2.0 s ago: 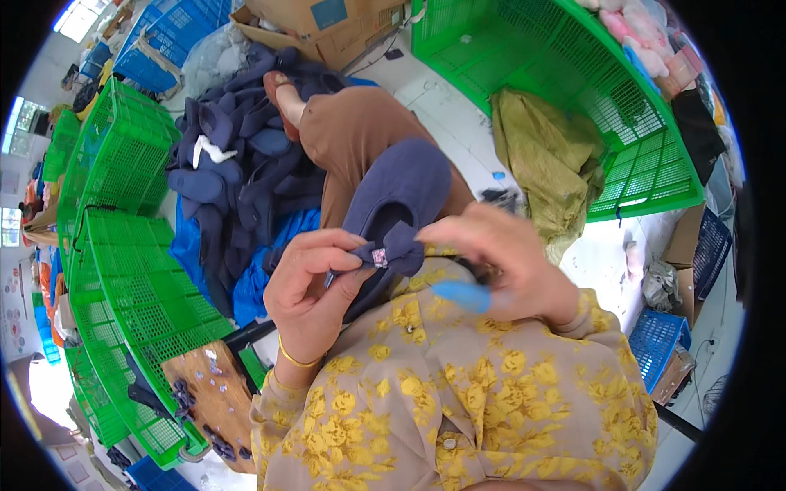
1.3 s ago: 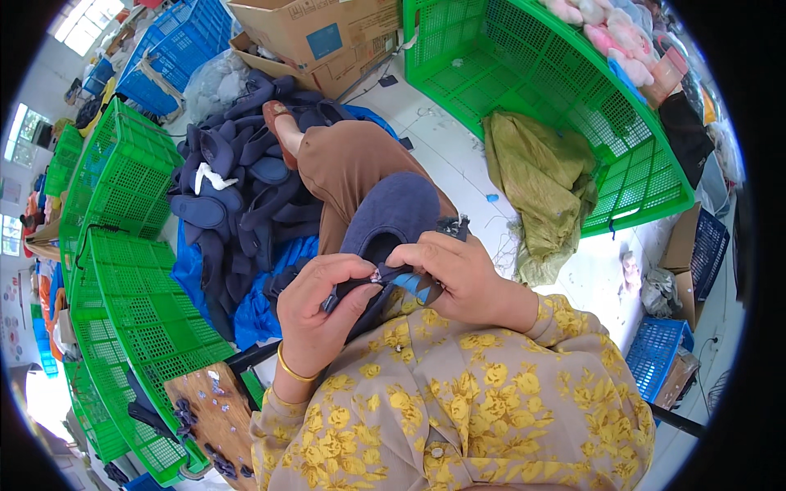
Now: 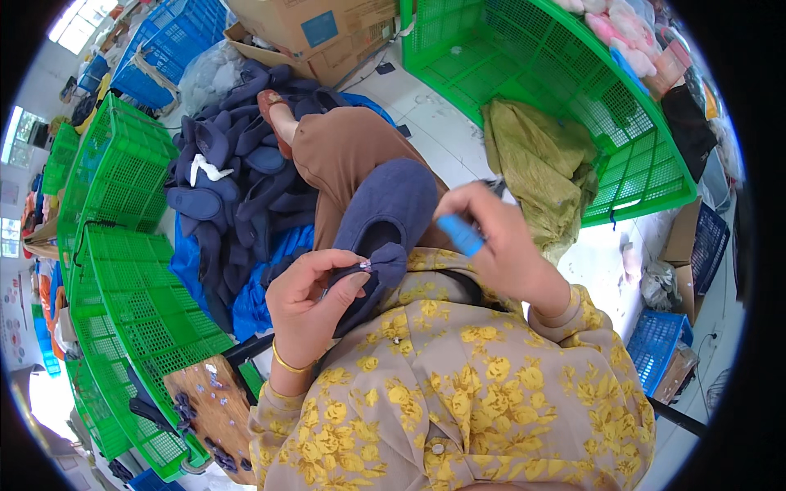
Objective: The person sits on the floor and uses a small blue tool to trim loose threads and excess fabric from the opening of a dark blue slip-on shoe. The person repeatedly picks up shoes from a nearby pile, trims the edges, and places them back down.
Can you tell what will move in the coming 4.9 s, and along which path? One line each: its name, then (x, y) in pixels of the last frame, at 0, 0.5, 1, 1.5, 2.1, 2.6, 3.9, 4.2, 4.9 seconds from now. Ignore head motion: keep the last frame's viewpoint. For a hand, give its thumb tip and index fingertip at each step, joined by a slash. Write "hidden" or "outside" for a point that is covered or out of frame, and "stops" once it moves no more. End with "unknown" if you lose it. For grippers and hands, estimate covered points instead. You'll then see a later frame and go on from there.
dark blue fabric bow with rhinestone: (367, 265) (371, 272) (377, 284) (380, 291) (382, 293) (383, 298) (393, 298) (391, 297) (372, 289)
black thread snips: (486, 193) (444, 250) (444, 257) (443, 267) (440, 272) (435, 271) (421, 259) (420, 254) hidden
sewing needle with thread: hidden (386, 267) (390, 280) (393, 287) (393, 290) (390, 293) hidden hidden hidden
left hand: (359, 278)/(353, 261) (359, 278)/(357, 261) (366, 294)/(366, 281) (369, 297)/(370, 283) (369, 298)/(373, 282) (374, 298)/(371, 276) (380, 293)/(383, 284) (381, 287)/(385, 283) (366, 280)/(371, 272)
right hand: (452, 226)/(446, 205) (440, 271)/(396, 260) (449, 281)/(406, 274) (446, 287)/(408, 281) (445, 287)/(405, 285) (441, 289)/(402, 290) (421, 298)/(401, 289) (407, 300)/(400, 290) (379, 285)/(383, 272)

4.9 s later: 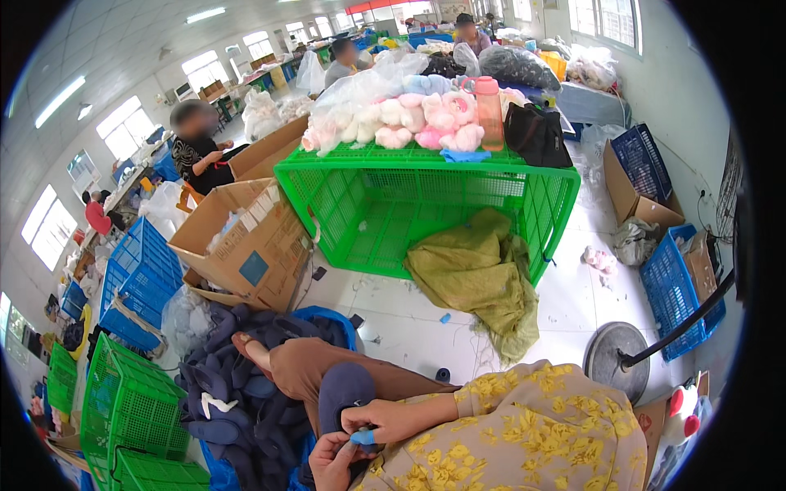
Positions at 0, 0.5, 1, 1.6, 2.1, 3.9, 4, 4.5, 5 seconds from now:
dark blue slip-on shoe: (345, 400) (345, 400) (345, 400) (345, 400) (345, 400) (334, 430) stops
dark blue fabric bow with rhinestone: (357, 447) (361, 450) (349, 446) (358, 442) (365, 439) (358, 415) stops
black thread snips: hidden hidden (360, 409) (353, 424) hidden (379, 396) stops
left hand: (350, 443)/(351, 437) (352, 443)/(355, 437) (346, 444)/(348, 439) (345, 445)/(345, 438) (355, 438)/(360, 435) (351, 429)/(353, 422) (352, 421)/(356, 423) (354, 423)/(356, 421) (356, 427)/(357, 421)
right hand: (357, 442)/(357, 434) (360, 444)/(351, 436) (357, 444)/(343, 435) (361, 451)/(350, 452) (346, 417)/(344, 419) (365, 409)/(367, 413) stops

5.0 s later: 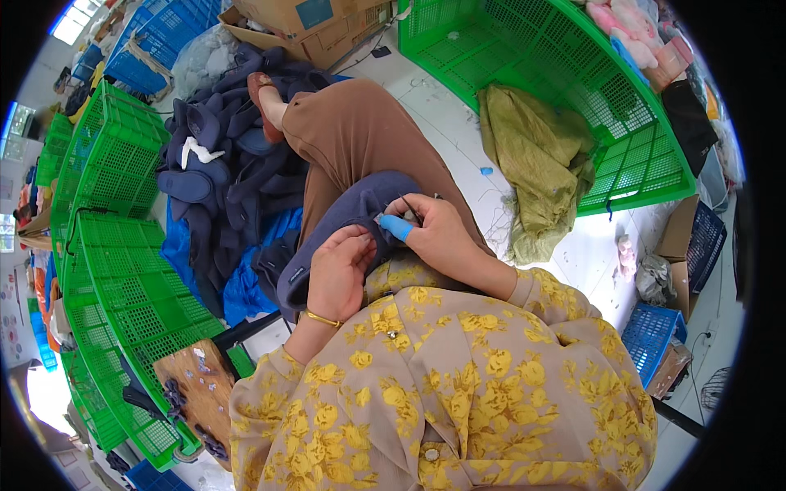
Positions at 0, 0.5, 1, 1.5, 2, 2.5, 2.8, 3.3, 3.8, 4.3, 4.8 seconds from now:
dark blue slip-on shoe: (336, 226) (337, 224) (341, 222) (345, 219) (349, 216) (350, 219) (349, 216) (347, 213) (347, 211) (346, 213) (335, 218)
dark blue fabric bow with rhinestone: (376, 220) (377, 219) (376, 221) (377, 219) (368, 230) stops
black thread snips: (413, 215) (413, 216) (411, 219) (408, 221) (511, 179) (503, 194) (420, 230) (416, 231) (411, 228) (414, 224) (392, 209)
sewing needle with thread: (381, 214) (382, 213) (382, 215) hidden hidden hidden hidden (376, 234) (374, 233) hidden hidden
left hand: (363, 236)/(367, 228) (363, 236)/(367, 228) (368, 227)/(368, 229) (373, 220)/(370, 226) (365, 227)/(367, 226) (362, 238)/(367, 224) (355, 236)/(362, 221) (356, 236)/(361, 221) (359, 238)/(366, 221) (363, 238)/(370, 223) (366, 240)/(371, 228)
right hand: (389, 224)/(393, 220) (390, 225)/(396, 220) (388, 227)/(395, 219) (391, 233)/(393, 219) (486, 186)/(483, 184) (481, 200)/(476, 198) (398, 247)/(393, 239) (400, 247)/(389, 235) (393, 242)/(382, 227) (392, 240)/(387, 217) (380, 214)/(376, 205)

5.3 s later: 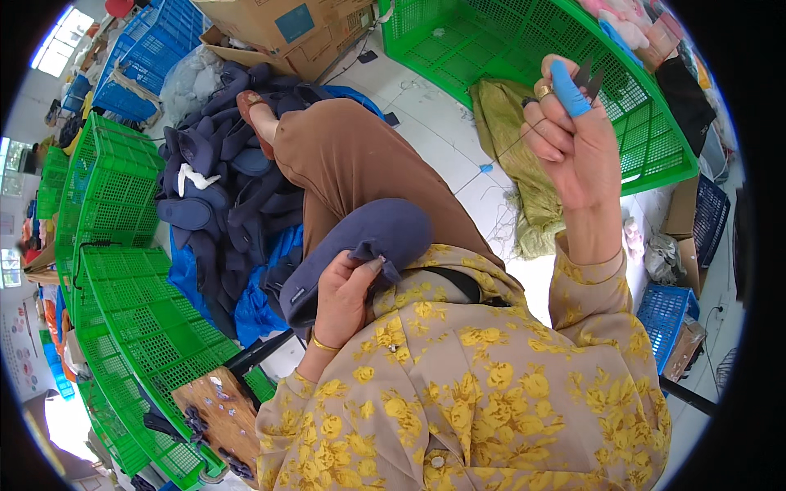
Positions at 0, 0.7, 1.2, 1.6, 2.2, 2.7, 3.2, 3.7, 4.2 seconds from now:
dark blue fabric bow with rhinestone: (377, 259) (380, 261) (381, 260) (382, 257) (385, 249) (394, 253) (400, 249) (404, 247) (407, 242)
black thread snips: (577, 86) (431, 239) (430, 233) (425, 243) (409, 247) (421, 226) (424, 221) (427, 217) (430, 211)
left hand: (373, 263)/(375, 255) (375, 265)/(381, 252) (375, 265)/(379, 254) (379, 262)/(381, 254) (388, 261)/(377, 264) (381, 258)/(380, 257) (383, 252)/(383, 258) (387, 249)/(392, 257) (385, 249)/(389, 255)
right hand: (560, 78)/(545, 79) (432, 263)/(400, 252) (427, 268)/(409, 256) (422, 271)/(408, 258) (420, 274)/(415, 267) (427, 245)/(407, 245) (430, 234)/(409, 242) (434, 234)/(413, 241) (431, 233)/(417, 238)

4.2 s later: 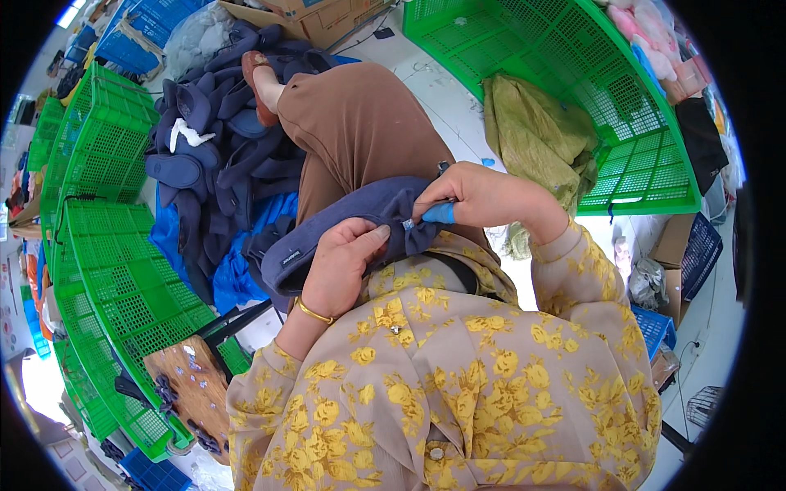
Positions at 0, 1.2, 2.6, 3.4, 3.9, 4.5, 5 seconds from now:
dark blue slip-on shoe: (344, 217) (345, 217) (340, 220) (319, 237) (301, 253) (375, 149) (411, 171)
dark blue fabric bow with rhinestone: (408, 225) (400, 225) (396, 226) hidden hidden hidden (384, 238)
black thread snips: (436, 195) (431, 193) (422, 193) (386, 213) (363, 223) (669, 139) (440, 228)
left hand: (384, 229)/(387, 236) (378, 228)/(381, 235) (383, 227)/(383, 238) (381, 229)/(385, 227) (375, 233)/(382, 223) (367, 237)/(367, 232) (371, 252)/(366, 224)
right hand: (434, 219)/(418, 222) (422, 217)/(409, 219) (420, 218)/(410, 219) (393, 234)/(383, 227) (362, 236)/(334, 235) (641, 157)/(607, 133) (419, 235)/(410, 227)

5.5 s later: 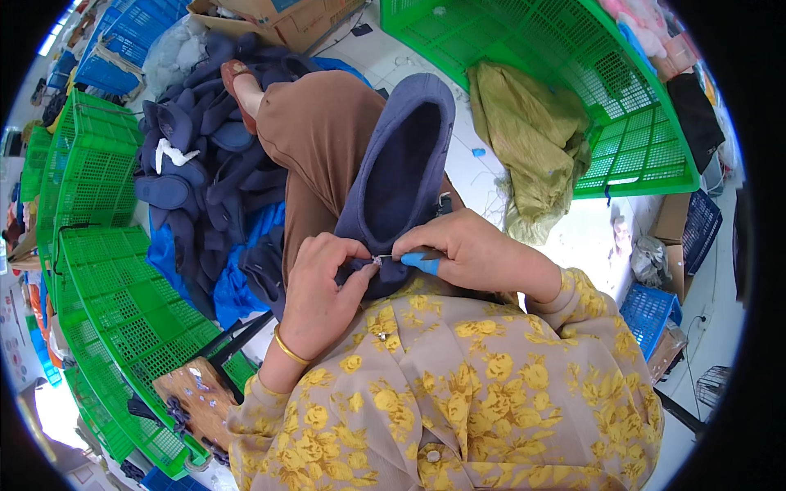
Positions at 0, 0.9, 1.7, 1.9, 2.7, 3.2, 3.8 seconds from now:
dark blue fabric bow with rhinestone: (377, 261) (374, 266) (374, 265) (374, 265) (378, 266) (378, 267) (365, 272)
black thread snips: (432, 237) (433, 239) (426, 245) (428, 243) (430, 246) (427, 244) (410, 254)
right hand: (426, 257)/(398, 248) (432, 262)/(403, 256) (426, 262)/(396, 258) (429, 264)/(398, 259) (433, 263)/(392, 258) (431, 263)/(392, 259) (402, 269)/(378, 262)

